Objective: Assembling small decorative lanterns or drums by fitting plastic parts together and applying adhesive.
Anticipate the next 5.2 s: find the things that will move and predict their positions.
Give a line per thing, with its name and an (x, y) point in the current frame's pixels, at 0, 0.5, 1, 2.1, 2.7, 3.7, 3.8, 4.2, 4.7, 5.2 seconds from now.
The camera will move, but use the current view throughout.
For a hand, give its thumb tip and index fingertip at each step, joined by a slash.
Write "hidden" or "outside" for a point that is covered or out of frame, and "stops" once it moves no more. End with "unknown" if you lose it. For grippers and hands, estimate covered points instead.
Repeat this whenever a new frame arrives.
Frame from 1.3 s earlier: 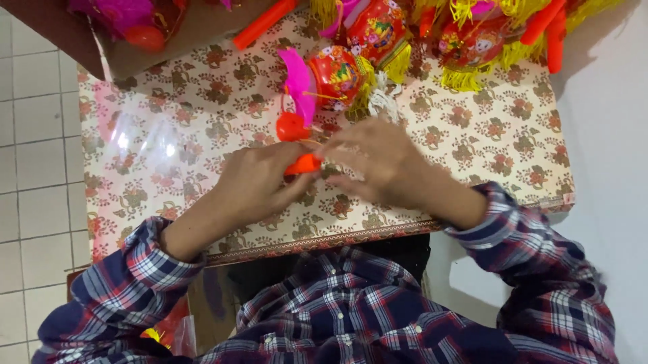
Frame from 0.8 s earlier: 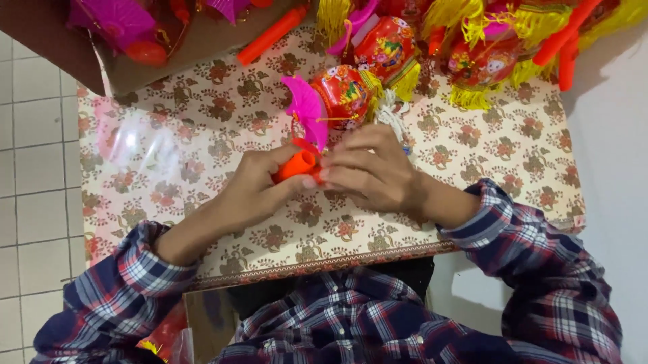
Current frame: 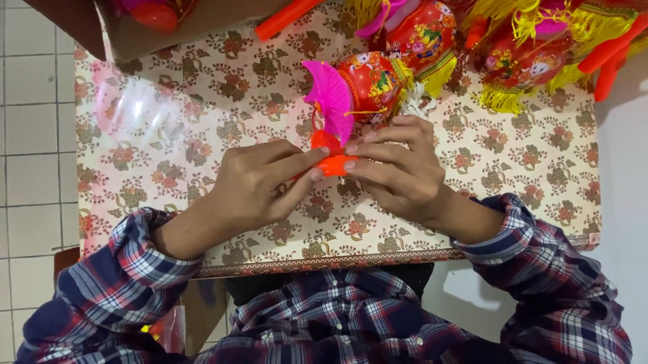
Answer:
red lantern with pink top and yellow fringe: (360, 86) (360, 86) (360, 86) (360, 86) (360, 86) (360, 89) (359, 88) (322, 114) (332, 118) (334, 116)
orange plastic handle tube: (318, 167) (309, 173) (306, 165) (321, 155) (315, 162) (288, 128) (275, 114) (228, 90) (237, 90) (263, 136)
crumpled white cloth: (415, 101) (415, 101) (415, 101) (415, 101) (415, 101) (415, 101) (415, 101) (411, 98) (404, 92) (342, 156)
left hand: (318, 171)/(328, 156) (315, 173)/(321, 165) (317, 184)/(305, 147) (308, 165)/(314, 133) (321, 175)/(309, 137) (280, 152)/(277, 126) (288, 152)/(276, 129) (305, 134)/(247, 73) (318, 144)/(246, 69) (338, 180)/(297, 107)
right hand: (345, 171)/(342, 168) (351, 178)/(340, 177) (349, 180)/(348, 156) (361, 169)/(365, 148) (358, 173)/(361, 152) (414, 99)/(414, 57) (397, 102)/(397, 60) (394, 101)/(382, 81) (390, 102)/(397, 77) (348, 156)/(345, 146)

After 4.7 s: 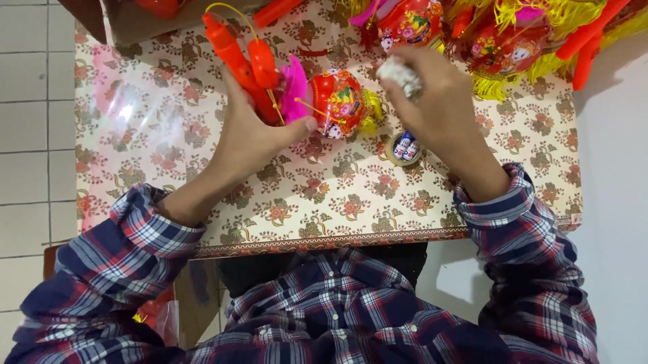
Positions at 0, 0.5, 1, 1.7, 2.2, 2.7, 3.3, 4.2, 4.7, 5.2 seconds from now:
red lantern with pink top and yellow fringe: (330, 103) (332, 100) (330, 108) (324, 85) (328, 86) (331, 91) (328, 93) (348, 113) (342, 110) (322, 122)
orange plastic handle tube: (241, 69) (265, 114) (263, 122) (223, 94) (230, 83) (256, 95) (264, 90) (302, 165) (334, 187) (242, 124)
crumpled white cloth: (399, 76) (341, 132) (359, 106) (372, 105) (343, 124) (360, 133) (368, 133) (440, 61) (372, 127) (361, 83)
left hand: (318, 122)/(248, 51) (337, 158)/(298, 86) (333, 159)/(290, 88) (319, 132)/(278, 71) (307, 121)/(265, 85) (277, 106)/(317, 109) (276, 111)/(318, 124) (335, 178)/(317, 124) (342, 156)/(335, 142) (290, 174)/(269, 105)
right hand: (385, 86)/(391, 61) (346, 133)/(344, 123) (372, 108)/(363, 83) (370, 113)/(374, 100) (346, 140)/(348, 137) (379, 121)/(388, 125) (362, 131)/(371, 141) (436, 79)/(444, 74) (367, 131)/(368, 122) (370, 98)/(363, 70)

